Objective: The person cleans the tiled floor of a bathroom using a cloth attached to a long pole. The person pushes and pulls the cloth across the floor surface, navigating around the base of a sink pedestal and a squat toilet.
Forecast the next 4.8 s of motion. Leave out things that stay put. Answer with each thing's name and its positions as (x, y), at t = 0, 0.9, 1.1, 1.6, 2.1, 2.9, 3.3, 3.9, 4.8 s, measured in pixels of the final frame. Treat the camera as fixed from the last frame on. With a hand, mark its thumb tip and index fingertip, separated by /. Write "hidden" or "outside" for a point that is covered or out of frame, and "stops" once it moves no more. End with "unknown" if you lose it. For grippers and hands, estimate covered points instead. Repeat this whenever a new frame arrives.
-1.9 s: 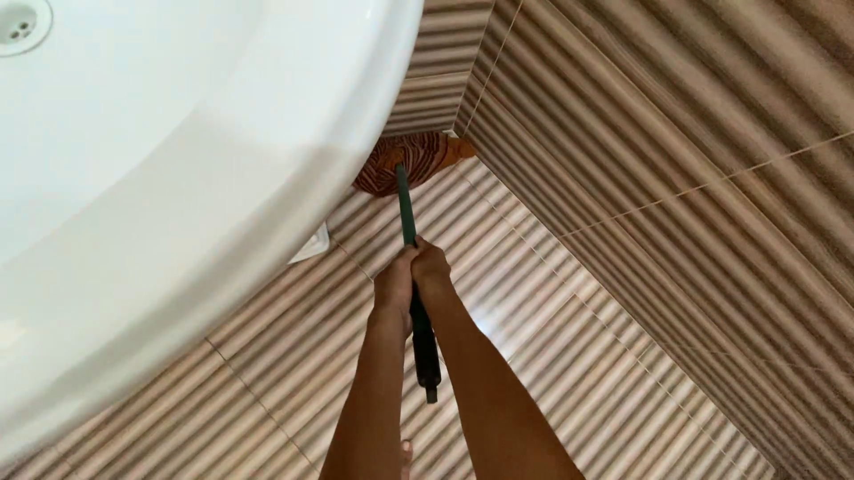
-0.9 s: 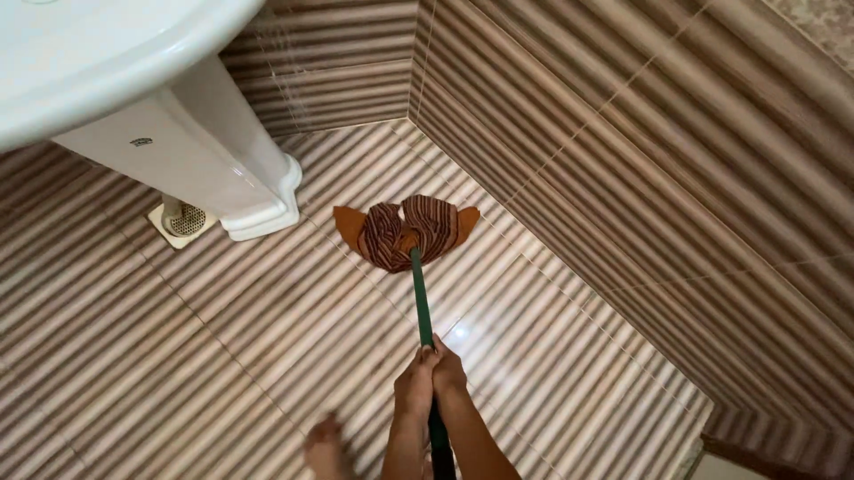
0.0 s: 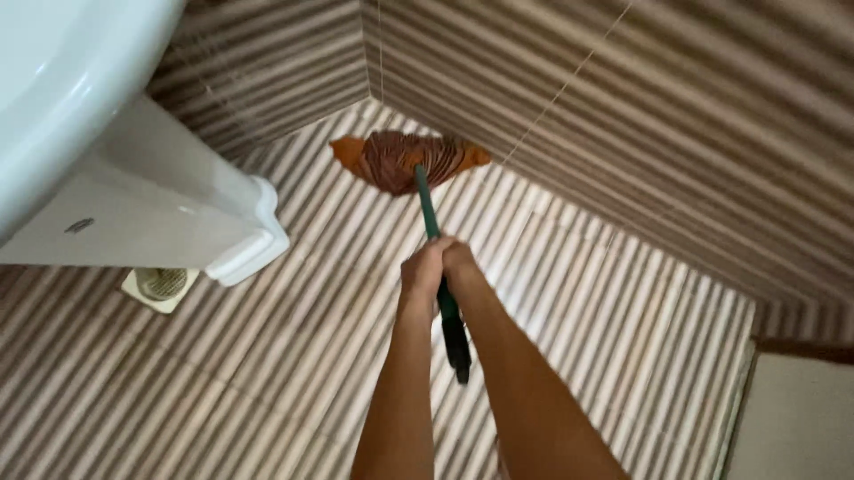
green-handled floor wiper with striped cloth: (424, 187) (420, 307) (417, 338) (417, 321) (458, 261) (489, 212) (501, 283) (523, 297) (573, 279)
left hand: (448, 235)/(451, 248) (420, 408)/(416, 404) (405, 454)/(399, 449) (384, 425)/(383, 411) (450, 336)/(445, 330) (485, 274)/(472, 272) (496, 374)/(487, 367) (527, 384)/(512, 378) (586, 365)/(561, 356)
right hand: (441, 239)/(433, 237) (412, 370)/(401, 374) (403, 409)/(411, 394) (392, 398)/(400, 378) (443, 319)/(440, 308) (471, 263)/(468, 261) (472, 344)/(469, 333) (489, 354)/(491, 345) (539, 344)/(536, 331)

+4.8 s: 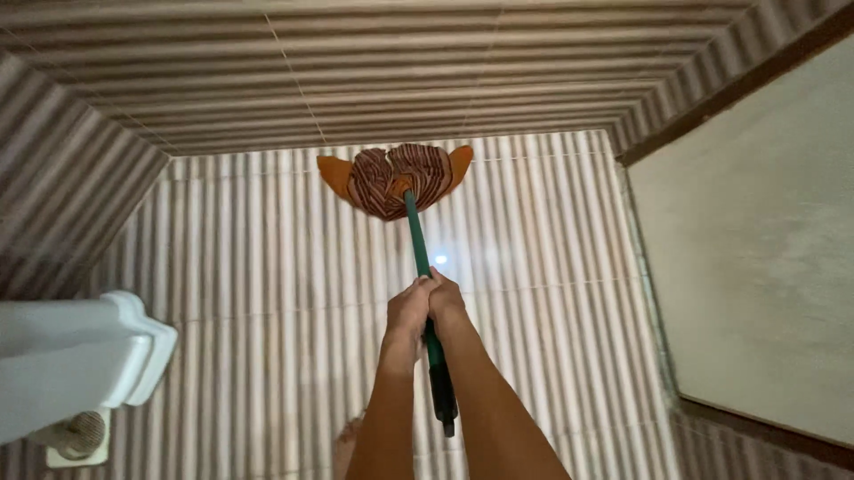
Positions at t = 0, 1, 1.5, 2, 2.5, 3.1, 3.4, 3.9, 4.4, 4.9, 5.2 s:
green-handled floor wiper with striped cloth: (412, 209) (466, 189) (475, 210) (535, 257) (549, 216) (558, 188) (569, 234) (573, 252) (594, 210) (613, 171) (598, 181)
left hand: (437, 275)/(430, 278) (482, 246)/(479, 252) (502, 270)/(493, 276) (575, 330)/(552, 324) (573, 273)/(555, 281) (572, 245)/(559, 265) (574, 301)/(558, 307) (573, 318)/(554, 319) (585, 257)/(568, 277) (578, 203)/(559, 225) (580, 194)/(566, 227)
right hand: (431, 277)/(428, 267) (467, 254)/(468, 247) (480, 278)/(477, 267) (538, 322)/(527, 310) (529, 277)/(529, 271) (533, 250)/(537, 246) (532, 297)/(535, 295) (530, 315)/(531, 309) (542, 264)/(546, 262) (540, 217)/(549, 219) (556, 211)/(555, 215)

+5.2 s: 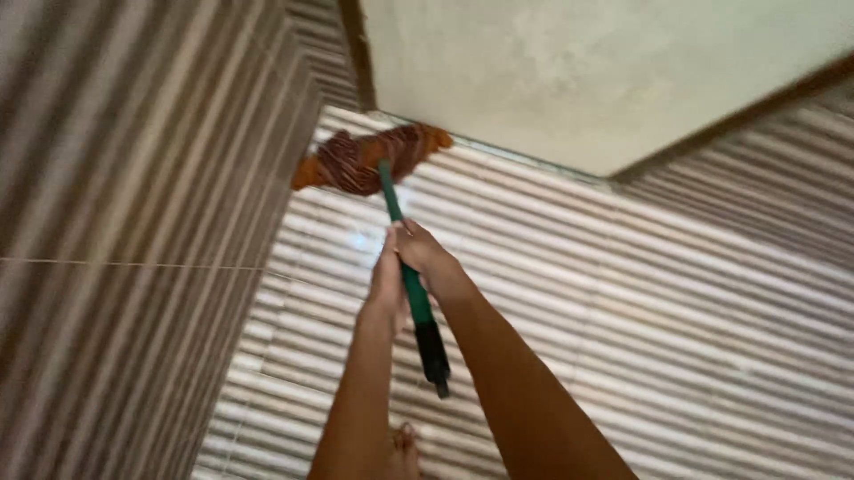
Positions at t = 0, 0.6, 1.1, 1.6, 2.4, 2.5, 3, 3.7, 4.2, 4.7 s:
green-handled floor wiper with striped cloth: (387, 180) (442, 228) (484, 236) (486, 195) (528, 265) (532, 256) (551, 216) (587, 302) (635, 248) (651, 260)
left hand: (396, 228)/(422, 243) (459, 297)/(465, 326) (508, 311)/(496, 309) (492, 251)/(492, 269) (547, 347)/(514, 330) (548, 337)/(522, 329) (573, 278)/(562, 291) (638, 398)/(587, 370) (675, 323)/(637, 306) (696, 342)/(652, 322)
right hand: (399, 230)/(400, 223) (439, 288)/(446, 276) (482, 303)/(482, 288) (470, 254)/(474, 240) (508, 330)/(514, 320) (509, 324)/(515, 314) (532, 274)/(535, 261) (570, 372)/(562, 354) (604, 309)/(598, 297) (620, 326)/(613, 309)

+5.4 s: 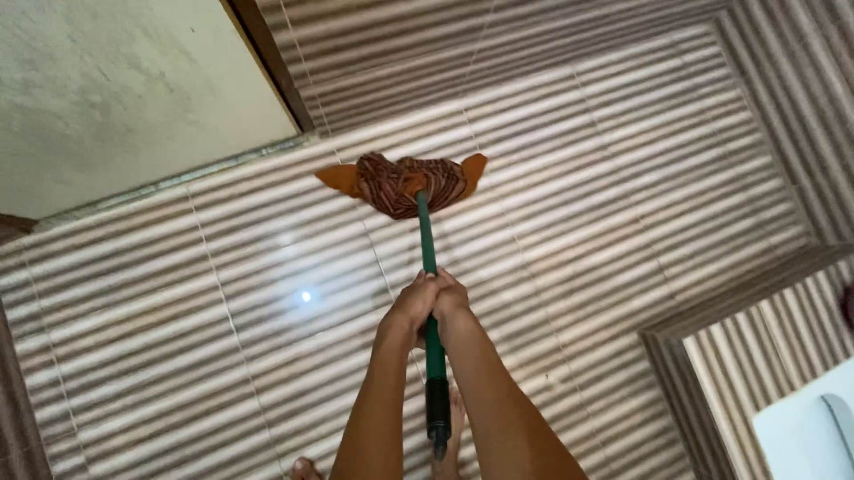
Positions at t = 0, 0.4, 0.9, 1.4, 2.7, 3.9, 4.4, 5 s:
green-handled floor wiper with striped cloth: (423, 209) (446, 160) (439, 172) (426, 212) (500, 135) outside outside outside
left hand: (444, 279)/(423, 270) (457, 220)/(436, 218) (457, 249)/(443, 242) (402, 286)/(405, 274) (446, 172)/(441, 184) (703, 0)/(672, 22) outside/(724, 5) outside/(749, 0)
right hand: (442, 277)/(433, 267) (452, 230)/(441, 220) (463, 252)/(458, 240) (406, 273)/(416, 260) (442, 178)/(453, 179) (651, 45)/(641, 46) (675, 40)/(666, 42) (696, 41)/(683, 48)

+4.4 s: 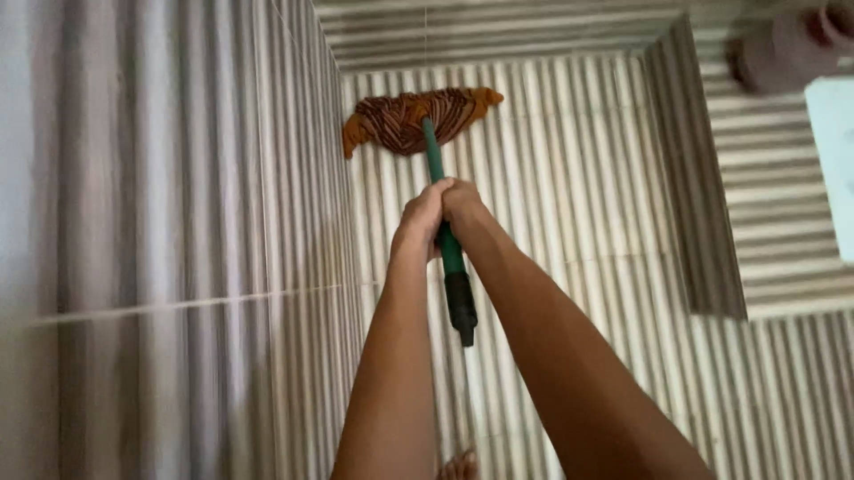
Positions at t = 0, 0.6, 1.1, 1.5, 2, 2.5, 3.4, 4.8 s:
green-handled floor wiper with striped cloth: (431, 139) (431, 118) (454, 174) (456, 166) (465, 102) (466, 92) (493, 74) (572, 78)
left hand: (449, 178)/(451, 201) (448, 145)/(457, 175) (481, 224)/(476, 239) (477, 215)/(464, 229) (495, 131)/(485, 152) (492, 114)/(474, 135) (523, 105)/(491, 124) (614, 103)/(576, 129)
right hand: (437, 197)/(432, 199) (447, 175)/(444, 182) (473, 230)/(468, 234) (466, 219)/(458, 230) (472, 168)/(466, 172) (472, 154)/(464, 159) (492, 150)/(493, 144) (565, 148)/(556, 145)

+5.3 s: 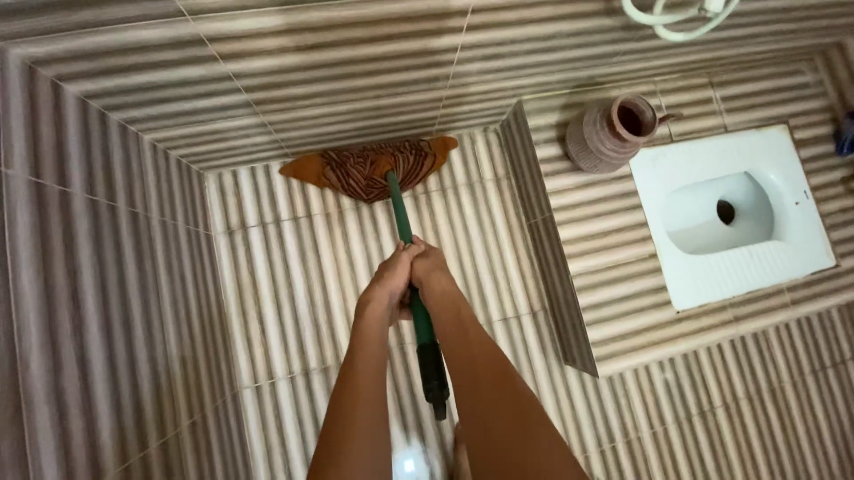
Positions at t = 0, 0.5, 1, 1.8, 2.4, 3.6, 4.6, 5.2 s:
green-handled floor wiper with striped cloth: (395, 191) (428, 233) (430, 192) (468, 215) (480, 179) (508, 213) (502, 202) (530, 304)
left hand: (418, 239)/(404, 252) (459, 304)/(428, 299) (450, 249)/(439, 264) (515, 275)/(479, 272) (517, 227)/(483, 229) (465, 251)/(451, 238) (425, 272)/(411, 256) (499, 372)/(482, 360)
right hand: (412, 245)/(411, 235) (441, 301)/(440, 290) (434, 257)/(436, 250) (483, 279)/(475, 268) (486, 238)/(485, 232) (534, 305)/(527, 265) (519, 278)/(517, 254) (568, 394)/(560, 351)

